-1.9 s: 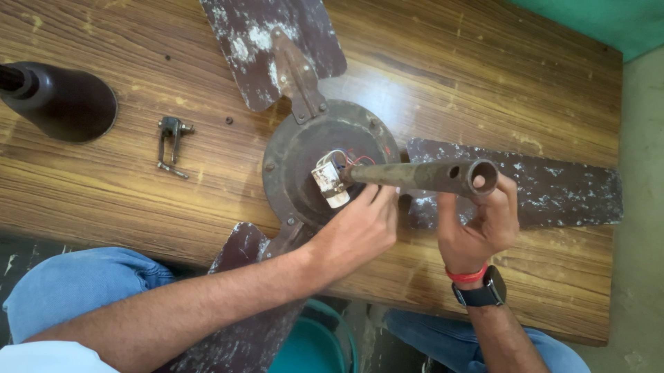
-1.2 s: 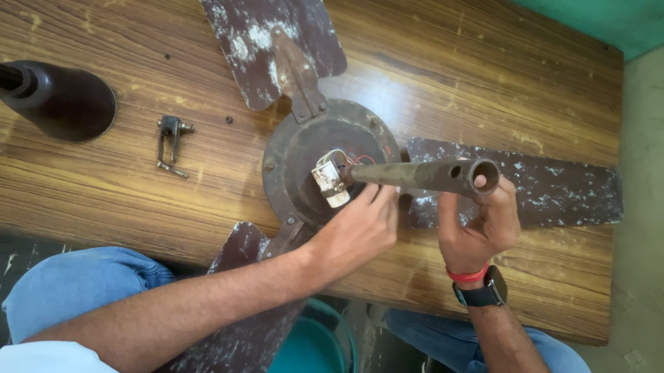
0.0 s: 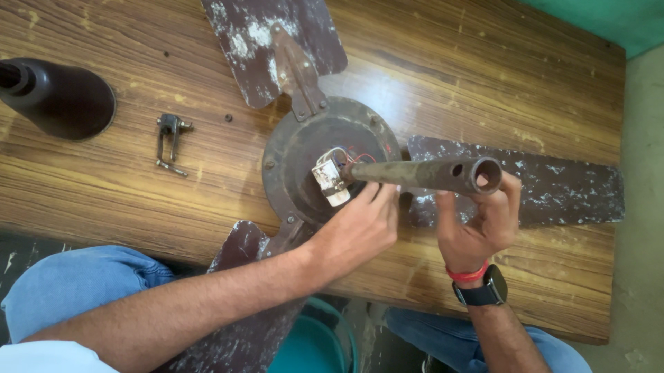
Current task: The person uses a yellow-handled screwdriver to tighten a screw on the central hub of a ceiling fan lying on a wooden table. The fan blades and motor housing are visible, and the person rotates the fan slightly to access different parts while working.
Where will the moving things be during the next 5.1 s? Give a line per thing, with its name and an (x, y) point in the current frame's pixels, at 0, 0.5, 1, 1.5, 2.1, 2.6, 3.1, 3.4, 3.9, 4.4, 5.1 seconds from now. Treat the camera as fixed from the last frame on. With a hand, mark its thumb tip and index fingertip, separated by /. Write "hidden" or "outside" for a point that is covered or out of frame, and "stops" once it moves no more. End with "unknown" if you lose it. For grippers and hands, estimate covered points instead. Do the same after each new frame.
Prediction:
left hand: (367, 216)/(376, 188) (372, 217)/(381, 185) (371, 221)/(385, 186) (368, 224)/(383, 192) (369, 219)/(389, 192) (368, 223)/(385, 196) (361, 217)/(374, 200) (364, 221)/(384, 196) (362, 218)/(375, 201) (364, 219)/(374, 200) (364, 217)/(385, 197)

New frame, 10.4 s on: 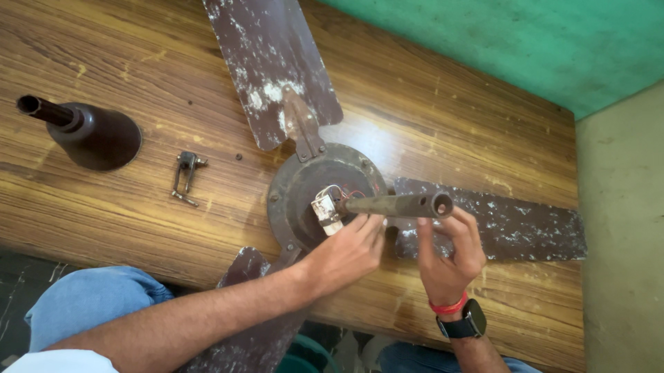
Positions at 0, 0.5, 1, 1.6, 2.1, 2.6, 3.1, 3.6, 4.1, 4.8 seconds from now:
yellow-handled screwdriver: hidden (455, 198) (473, 203) (446, 178) (443, 171) hidden hidden hidden hidden hidden
right hand: (422, 218)/(433, 210) (476, 197)/(485, 185) (460, 185)/(459, 176) (433, 170)/(435, 163) (424, 166)/(426, 161) (428, 203)/(426, 193) (377, 279)/(378, 263) (371, 277)/(376, 269) (369, 280)/(382, 277) (400, 250)/(401, 232)

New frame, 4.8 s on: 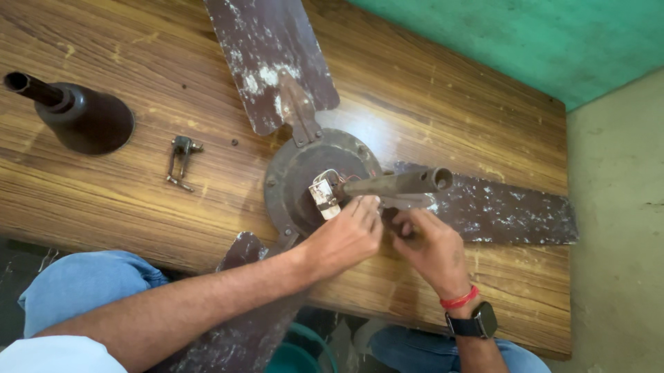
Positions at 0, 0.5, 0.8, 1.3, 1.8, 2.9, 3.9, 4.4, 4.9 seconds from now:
brown fan blade with chipped paint: (480, 209) (496, 203) stops
yellow-handled screwdriver: hidden (428, 219) (424, 213) (415, 222) (412, 220) (351, 218) (372, 209) (374, 227) (376, 228)
left hand: (363, 232)/(373, 206) (360, 234)/(372, 211) (358, 233)/(373, 210) (359, 231)/(375, 199) (351, 224)/(371, 191) (295, 230)/(293, 218) (278, 155)/(266, 156) (294, 160)/(290, 152) (297, 153)/(294, 126)
right hand: (397, 238)/(399, 220) (411, 222)/(411, 211) (420, 215)/(414, 195) (416, 218)/(420, 184) (413, 217)/(418, 187) (348, 227)/(364, 178) (369, 210)/(382, 176) (374, 229)/(386, 200) (375, 227)/(385, 198)

